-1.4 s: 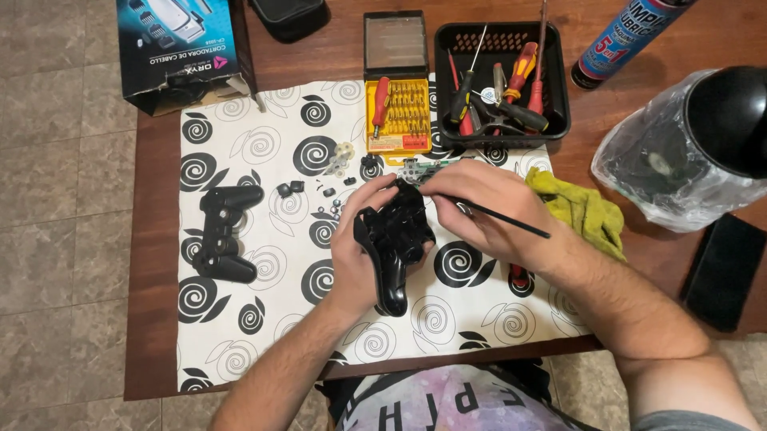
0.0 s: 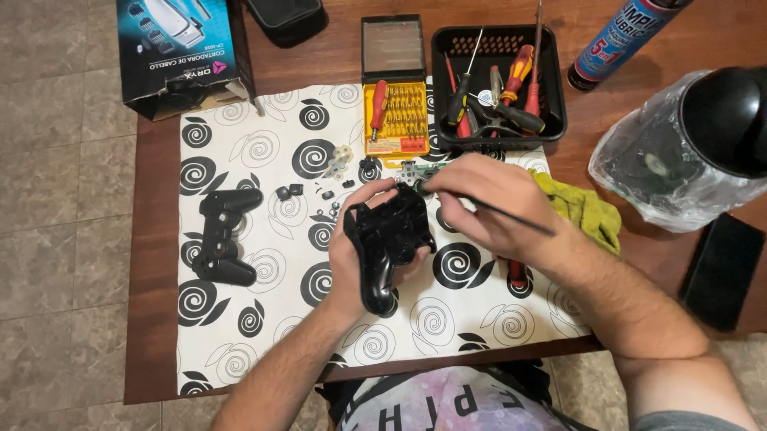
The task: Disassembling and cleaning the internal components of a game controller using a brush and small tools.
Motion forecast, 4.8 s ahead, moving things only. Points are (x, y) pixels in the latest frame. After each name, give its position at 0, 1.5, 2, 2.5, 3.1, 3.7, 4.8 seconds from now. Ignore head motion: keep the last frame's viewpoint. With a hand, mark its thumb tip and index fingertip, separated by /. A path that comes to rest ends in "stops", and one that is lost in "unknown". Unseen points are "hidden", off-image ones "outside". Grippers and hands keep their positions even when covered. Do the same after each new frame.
black controller shell half: (388, 239) (354, 204) (359, 204) (366, 205) (380, 206) (392, 218) (366, 197)
thin black brush: (491, 210) (502, 216) (500, 216) (502, 207) (496, 198) (514, 183) (504, 203)
left hand: (427, 246)/(391, 192) (382, 227)/(382, 189) (380, 228)/(391, 190) (382, 236)/(398, 189) (382, 238)/(406, 199) (382, 246)/(426, 220) (379, 232)/(400, 184)
right hand: (436, 189)/(426, 190) (438, 197)/(423, 203) (439, 202)/(425, 213) (434, 204)/(416, 213) (433, 206)/(421, 216) (444, 198)/(436, 208) (433, 230)/(427, 239)

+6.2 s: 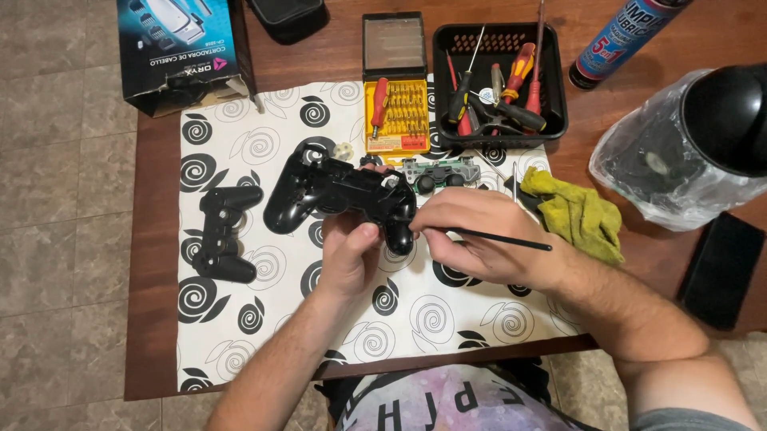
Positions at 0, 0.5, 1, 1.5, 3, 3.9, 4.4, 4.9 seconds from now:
black controller shell half: (343, 192) (343, 193) (343, 195) (349, 200) (349, 207) (362, 237) stops
thin black brush: (483, 236) (488, 226) (492, 207) (489, 199) (510, 205) (509, 229) (511, 213) (528, 193)
left hand: (379, 220)/(372, 171) (385, 224)/(378, 178) (376, 220)/(369, 174) (387, 229)/(375, 170) (388, 239)/(381, 172) (402, 263)/(399, 190) stops
right hand: (422, 223)/(409, 231) (423, 217)/(408, 224) (436, 207)/(425, 215) (439, 202)/(430, 211) (449, 190)/(435, 201) (445, 211)/(431, 225) (443, 203)/(428, 214) (457, 195)/(446, 205)

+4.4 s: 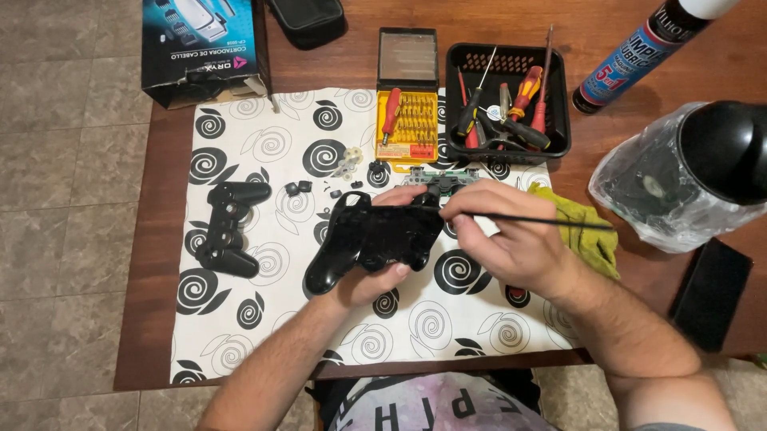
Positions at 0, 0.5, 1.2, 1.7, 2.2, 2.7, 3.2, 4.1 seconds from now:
black controller shell half: (373, 236) (372, 237) (372, 232) (371, 221) (367, 208) (375, 202) (402, 221) (416, 224)
thin black brush: (523, 219) (540, 201) (567, 200) (514, 234) (510, 235) (526, 234) (577, 191) (525, 188)
left hand: (410, 263)/(411, 193) (409, 262)/(410, 191) (409, 260)/(404, 188) (414, 253)/(403, 184) (397, 243)/(397, 193) (387, 236)/(405, 181) (383, 250)/(427, 207) (403, 259)/(440, 219)
right hand: (458, 206)/(442, 216) (472, 199)/(461, 208) (483, 193)/(470, 197) (456, 206)/(444, 212) (449, 212)/(436, 220) (456, 210)/(444, 217) (501, 187)/(481, 186) (474, 177)/(459, 182)

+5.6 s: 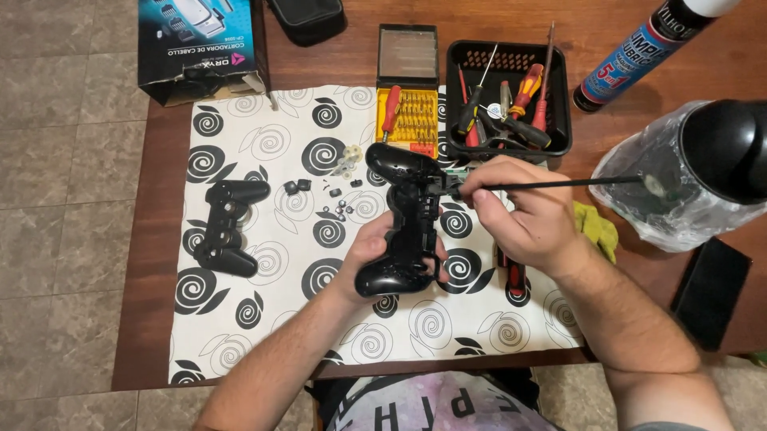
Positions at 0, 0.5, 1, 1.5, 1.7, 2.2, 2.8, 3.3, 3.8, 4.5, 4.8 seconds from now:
black controller shell half: (407, 219) (415, 220) (409, 218) (412, 221) (404, 216) (370, 190) (374, 189) (382, 210) (392, 222) (386, 224) (384, 222)
thin black brush: (542, 184) (524, 197) (538, 216) (548, 203) (615, 193) (531, 236) (479, 304) (479, 321) stops
yellow-green cloth: (596, 229) (596, 229) (596, 229) (596, 229) (596, 229) (596, 229) (596, 229) (549, 229) (575, 232) (515, 251) (515, 246)
left hand: (384, 246)/(440, 213) (401, 254)/(440, 230) (389, 250)/(437, 225) (391, 255)/(442, 227) (391, 253)/(444, 219) (360, 224)/(409, 179) (389, 209)/(406, 177) (423, 233)/(412, 178) (426, 247)/(416, 194) (424, 247)/(401, 193) (422, 242)/(400, 189)
right hand: (475, 181)/(463, 190) (460, 198)/(446, 203) (456, 212)/(439, 218) (471, 207)/(456, 216) (512, 186)/(496, 182) (493, 182)/(473, 174) (486, 277)/(471, 272) (530, 219)/(527, 193) (581, 181)/(580, 181) (419, 236)/(392, 220) (424, 226)/(395, 211)

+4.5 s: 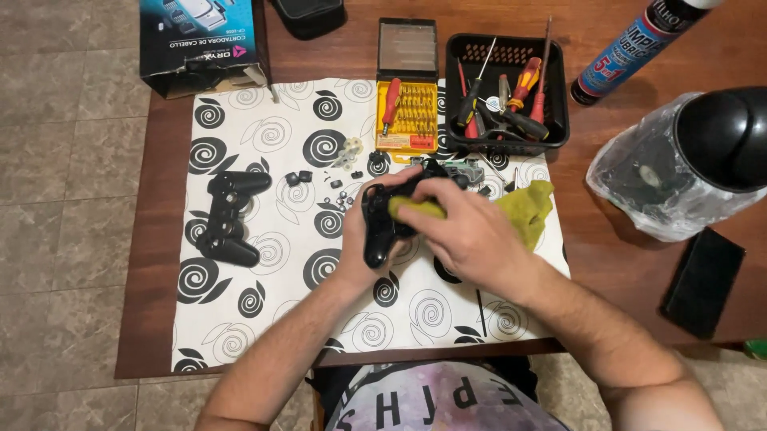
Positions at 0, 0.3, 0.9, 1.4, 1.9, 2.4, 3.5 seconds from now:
black controller shell half: (387, 212) (385, 210) (380, 208) (378, 201) (376, 198) (388, 196) (378, 195)
yellow-green cloth: (518, 210) (516, 209) (508, 204) (518, 191) (532, 195) (466, 207) (511, 202)
left hand: (425, 234)/(402, 181) (423, 229)/(402, 178) (420, 222)/(396, 176) (417, 214)/(387, 167) (411, 212)/(385, 166) (416, 210)/(391, 166) (402, 201)/(379, 163)
right hand: (419, 225)/(393, 209) (425, 215)/(396, 200) (416, 216)/(383, 212) (429, 194)/(403, 200) (423, 190)/(392, 191) (456, 199)/(445, 141) (415, 193)/(398, 198)

